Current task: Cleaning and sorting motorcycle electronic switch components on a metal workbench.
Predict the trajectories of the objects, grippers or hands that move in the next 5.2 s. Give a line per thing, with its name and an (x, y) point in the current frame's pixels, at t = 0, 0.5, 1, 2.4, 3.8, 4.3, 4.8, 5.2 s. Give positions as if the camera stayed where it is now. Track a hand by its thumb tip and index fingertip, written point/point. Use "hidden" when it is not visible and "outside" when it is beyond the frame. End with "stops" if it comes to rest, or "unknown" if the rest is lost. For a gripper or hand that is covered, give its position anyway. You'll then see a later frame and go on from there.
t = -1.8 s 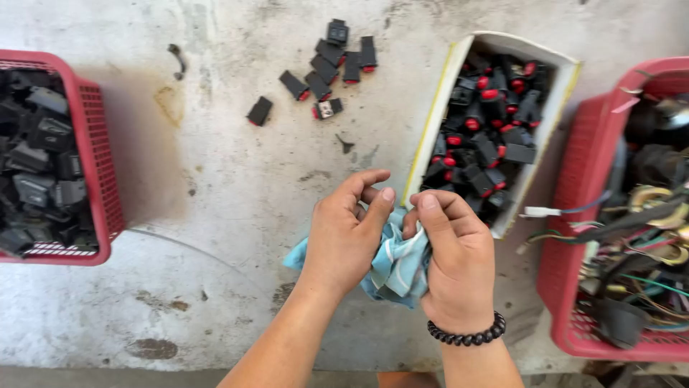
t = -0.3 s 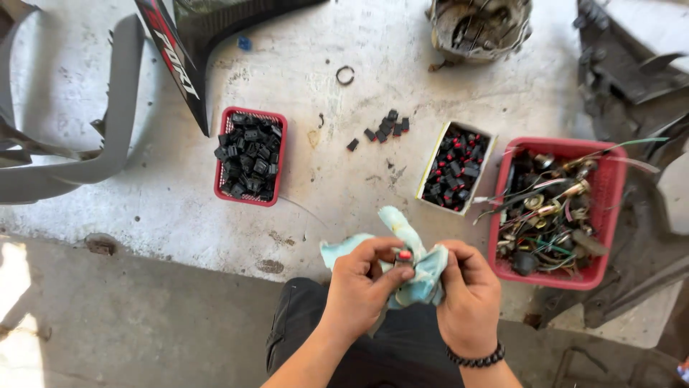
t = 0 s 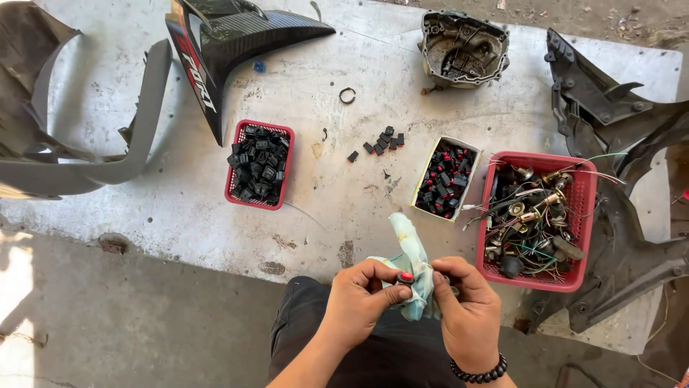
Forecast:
light blue cleaning cloth: (413, 278) (396, 304) (407, 310) (413, 290) (424, 283) (427, 277) (427, 285) (420, 283)
black switch with red button: (404, 278) (407, 306) (408, 297) (415, 279) (419, 266) (425, 261) (419, 254) (425, 253)
left hand: (408, 293)/(401, 281) (405, 312)/(404, 308) (406, 306)/(408, 300) (411, 290)/(415, 267) (420, 278)/(425, 262) (409, 265)/(427, 270) (411, 261)/(429, 256) (415, 260)/(434, 252)
right hand: (436, 278)/(435, 265) (419, 311)/(410, 298) (423, 290)/(415, 287) (435, 294)/(437, 275) (440, 256)/(433, 250) (431, 266)/(429, 247) (437, 259)/(439, 232) (427, 253)/(419, 249)

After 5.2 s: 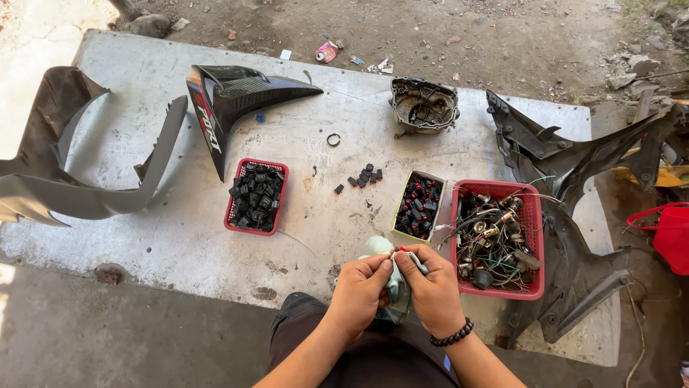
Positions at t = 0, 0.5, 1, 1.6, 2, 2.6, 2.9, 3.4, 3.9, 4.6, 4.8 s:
light blue cleaning cloth: (396, 282) (401, 279) (399, 275) (404, 276) (402, 280) (408, 273) (408, 282) (402, 280) (396, 289) (376, 271) (374, 257)
black switch with red button: (397, 253) (393, 252) (402, 253) (402, 252) (405, 252) (399, 255) (398, 260) (390, 247) (388, 250) (369, 238) (374, 231)
left hand: (391, 262)/(405, 257) (388, 259)/(404, 256) (396, 266)/(403, 265) (397, 266)/(405, 260) (396, 260)/(409, 252) (398, 263)/(411, 253) (397, 267)/(409, 259) (391, 261)/(389, 240) (388, 261)/(384, 247) (364, 234)/(369, 224) (369, 226)/(373, 217)
right hand: (399, 257)/(393, 256) (409, 255)/(400, 242) (407, 266)/(394, 245) (405, 260)/(394, 253) (418, 260)/(407, 241) (425, 242)/(404, 247) (413, 248)/(405, 250) (416, 244)/(403, 234) (406, 249)/(399, 240) (381, 246)/(374, 251) (384, 239)/(377, 244)

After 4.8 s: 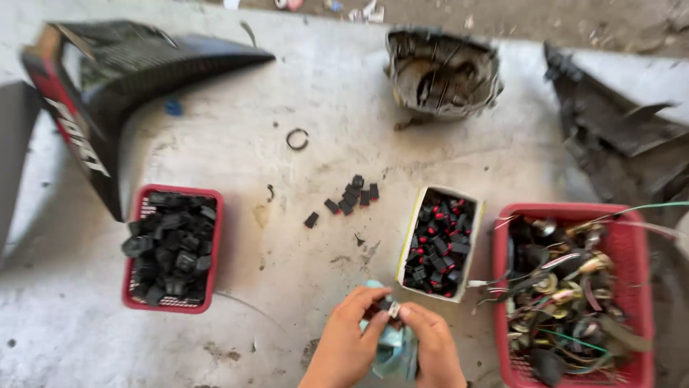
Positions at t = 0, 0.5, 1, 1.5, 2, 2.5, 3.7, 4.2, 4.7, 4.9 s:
light blue cleaning cloth: (394, 347) (365, 291) (332, 284) (353, 314) outside outside outside outside outside outside
black switch with red button: (311, 220) (311, 220) (315, 224) (337, 295) outside hidden outside outside outside outside
left hand: (384, 315)/(388, 294) (359, 259)/(356, 248) (320, 237)/(309, 227) (353, 302)/(346, 284) outside outside outside outside outside outside
right hand: (406, 311)/(395, 319) (381, 265)/(373, 259) (337, 258)/(346, 242) (366, 296)/(357, 283) outside outside outside outside outside outside

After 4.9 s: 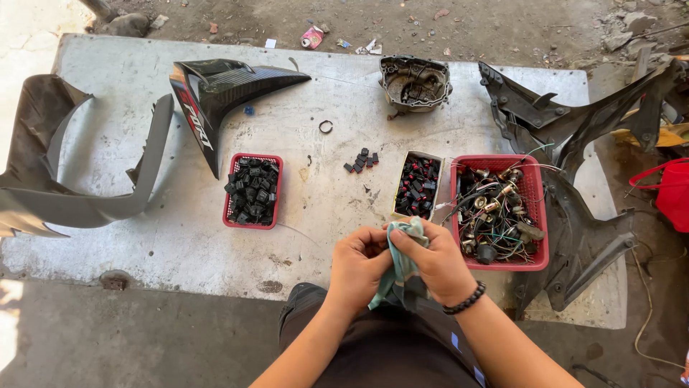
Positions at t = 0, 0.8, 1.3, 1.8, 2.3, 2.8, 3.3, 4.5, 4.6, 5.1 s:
light blue cleaning cloth: (399, 267) (395, 264) (394, 267) (402, 262) (394, 268) (400, 270) (404, 253) (381, 269) (367, 255) (341, 228)
black switch with red button: (390, 228) (386, 226) (383, 225) (382, 230) (376, 226) (395, 228) (389, 229) (366, 232) (363, 228) hidden
left hand: (396, 245)/(395, 236) (386, 234)/(390, 223) (382, 235)/(381, 222) (387, 234)/(386, 227) (386, 227)/(385, 222) (396, 239)/(395, 210) (397, 233)/(402, 231) (365, 229)/(372, 230) (362, 224)/(366, 230) (375, 213)/(375, 216)
right hand: (407, 228)/(396, 222) (409, 219)/(398, 209) (396, 239)/(394, 226) (401, 243)/(403, 226) (392, 244)/(393, 233) (417, 219)/(404, 221) (404, 229)/(400, 233) (378, 237)/(372, 240) (372, 235)/(364, 240) (384, 217)/(379, 216)

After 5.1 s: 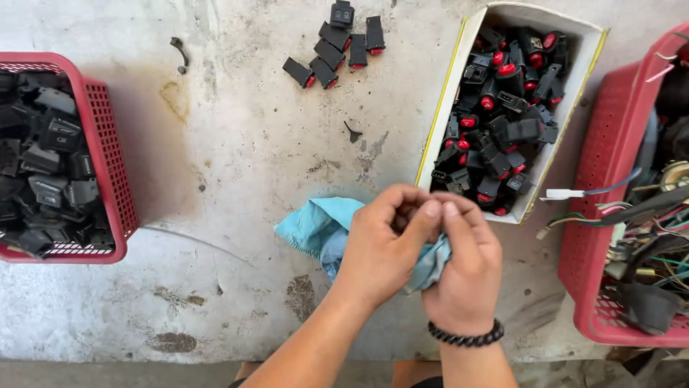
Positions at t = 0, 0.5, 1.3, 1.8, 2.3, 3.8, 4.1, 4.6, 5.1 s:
light blue cleaning cloth: (344, 235) (347, 242) outside hidden hidden hidden hidden hidden hidden
left hand: (435, 208)/(432, 207) (339, 129)/(312, 98) outside unknown
right hand: (454, 209)/(438, 200) (360, 137)/(354, 131) outside unknown

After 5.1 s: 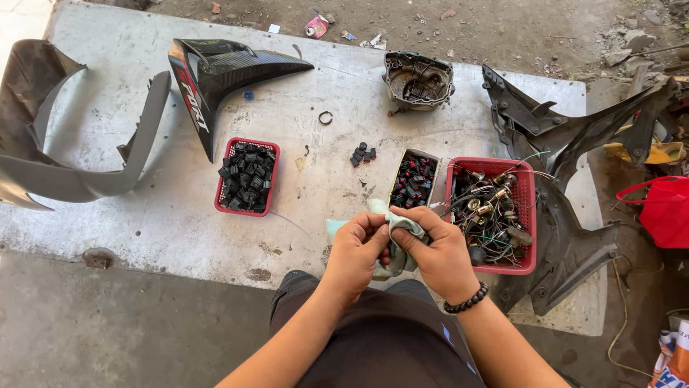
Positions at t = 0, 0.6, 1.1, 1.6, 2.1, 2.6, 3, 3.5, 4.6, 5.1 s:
light blue cleaning cloth: (395, 241) (397, 243) (399, 229) (400, 240) (401, 242) (385, 239) (364, 210) (363, 213) (355, 211) (373, 238)
black switch with red button: hidden hidden hidden hidden hidden (385, 212) (371, 208) (416, 188) stops
black switch with red button: (354, 162) (354, 162) (354, 162) (354, 162) (354, 162) (354, 162) (354, 162) (354, 162) (349, 171) (367, 191)
left hand: (389, 227)/(392, 224) (391, 228)/(395, 225) (397, 227)/(402, 225) (394, 225)/(396, 222) (393, 225)/(395, 222) (378, 211)/(377, 211) (366, 202)/(368, 199) (366, 203)/(367, 198) (355, 198)/(346, 196) (371, 226)/(369, 214)
right hand: (395, 235)/(392, 214) (398, 233)/(400, 220) (403, 234)/(411, 221) (402, 227)/(410, 217) (404, 225)/(405, 220) (402, 219)/(389, 224) (376, 208)/(372, 205) (381, 204)/(376, 204) (362, 199)/(361, 199) (378, 217)/(372, 221)

